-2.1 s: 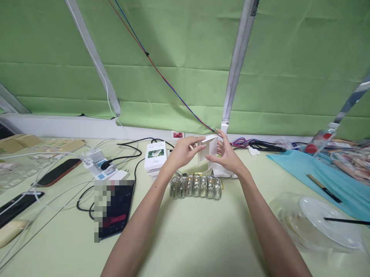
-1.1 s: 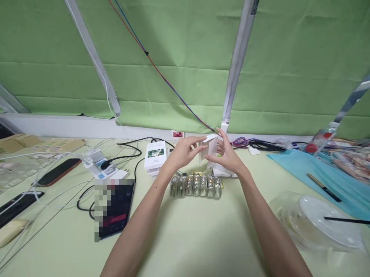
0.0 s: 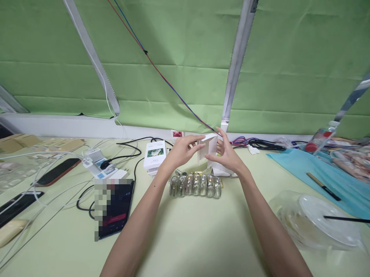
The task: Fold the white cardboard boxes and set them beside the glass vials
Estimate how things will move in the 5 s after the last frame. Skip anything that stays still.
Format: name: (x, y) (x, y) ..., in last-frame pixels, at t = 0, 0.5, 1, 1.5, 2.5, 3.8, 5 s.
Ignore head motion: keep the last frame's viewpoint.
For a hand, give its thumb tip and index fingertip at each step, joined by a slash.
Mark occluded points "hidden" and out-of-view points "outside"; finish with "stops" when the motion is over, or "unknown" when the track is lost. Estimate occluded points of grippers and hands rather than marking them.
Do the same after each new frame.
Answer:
left hand: (204, 145)/(207, 138) (206, 145)/(209, 138) (207, 147)/(210, 139) (208, 148)/(210, 140) (211, 149)/(208, 142) (209, 146)/(209, 133) (208, 143)/(209, 136)
right hand: (205, 156)/(219, 125) (205, 156)/(218, 125) (205, 155)/(218, 126) (204, 155)/(213, 127) (203, 157)/(212, 128) (203, 156)/(206, 132) (204, 154)/(205, 132)

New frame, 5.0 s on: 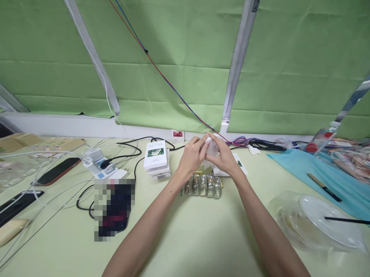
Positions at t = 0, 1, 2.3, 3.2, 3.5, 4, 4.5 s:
plain white cardboard box tray: (210, 148) (209, 149) (208, 144) (206, 136) (207, 137) (212, 138) (228, 135)
left hand: (208, 143)/(209, 136) (207, 142)/(209, 135) (198, 133)/(200, 134) (191, 134)/(194, 141) (192, 135)/(195, 139) (196, 133)/(195, 135) (213, 157)/(204, 156)
right hand: (204, 154)/(206, 132) (201, 152)/(206, 132) (204, 148)/(218, 128) (202, 146)/(211, 140) (202, 145)/(211, 142) (207, 144)/(215, 142) (223, 142)/(230, 141)

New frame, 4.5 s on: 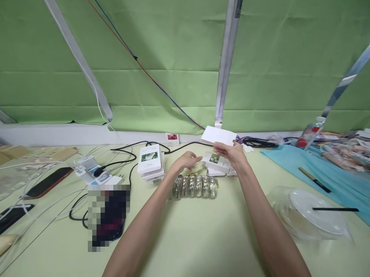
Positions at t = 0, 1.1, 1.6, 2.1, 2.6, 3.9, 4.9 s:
plain white cardboard box tray: (219, 136) (221, 130) (213, 132) (210, 138) (208, 143) (200, 149) (206, 149)
white printed cardboard sleeve: (217, 161) (211, 155) (193, 152) (192, 154) (193, 155) (184, 159) (188, 161)
left hand: (206, 158)/(197, 158) (207, 148)/(202, 148) (193, 151)/(191, 155) (189, 153)/(192, 151) (189, 156)/(190, 151) (179, 155)/(180, 157) (185, 160)/(185, 157)
right hand: (214, 143)/(222, 142) (216, 138)/(222, 137) (211, 141)/(214, 139) (207, 145)/(210, 143) (205, 149)/(208, 148) (199, 154)/(203, 152) (206, 156)/(208, 155)

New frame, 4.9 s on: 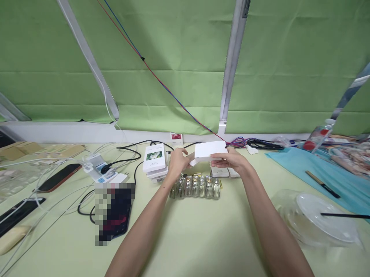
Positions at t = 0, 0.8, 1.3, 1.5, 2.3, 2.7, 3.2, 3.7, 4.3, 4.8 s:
white printed cardboard sleeve: (193, 160) (194, 161) (194, 162) (195, 160) (195, 157) (194, 156) (190, 151) (190, 151) stops
left hand: (189, 159)/(190, 156) (194, 159)/(192, 158) (192, 159)/(191, 157) (191, 160)/(192, 156) (194, 157)/(198, 152) (196, 155)/(199, 153) (198, 156)/(202, 149) (198, 157)/(203, 150) stops

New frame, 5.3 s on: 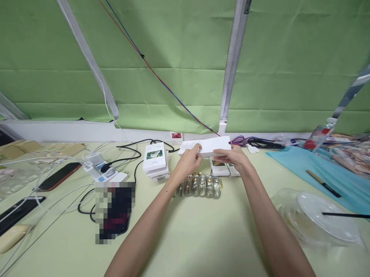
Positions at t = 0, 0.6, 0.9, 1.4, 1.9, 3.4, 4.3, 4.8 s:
white printed cardboard sleeve: (191, 146) (191, 147) (192, 146) (192, 146) (191, 146) (197, 149) stops
left hand: (198, 157)/(203, 151) (199, 157)/(203, 151) (200, 156)/(203, 150) (201, 156)/(204, 150) (201, 155)/(204, 147) (198, 161)/(196, 142) stops
right hand: (213, 151)/(218, 149) (212, 152)/(216, 149) (211, 151)/(216, 148) (210, 151)/(215, 147) (210, 150)/(214, 146) (208, 154)/(211, 146) stops

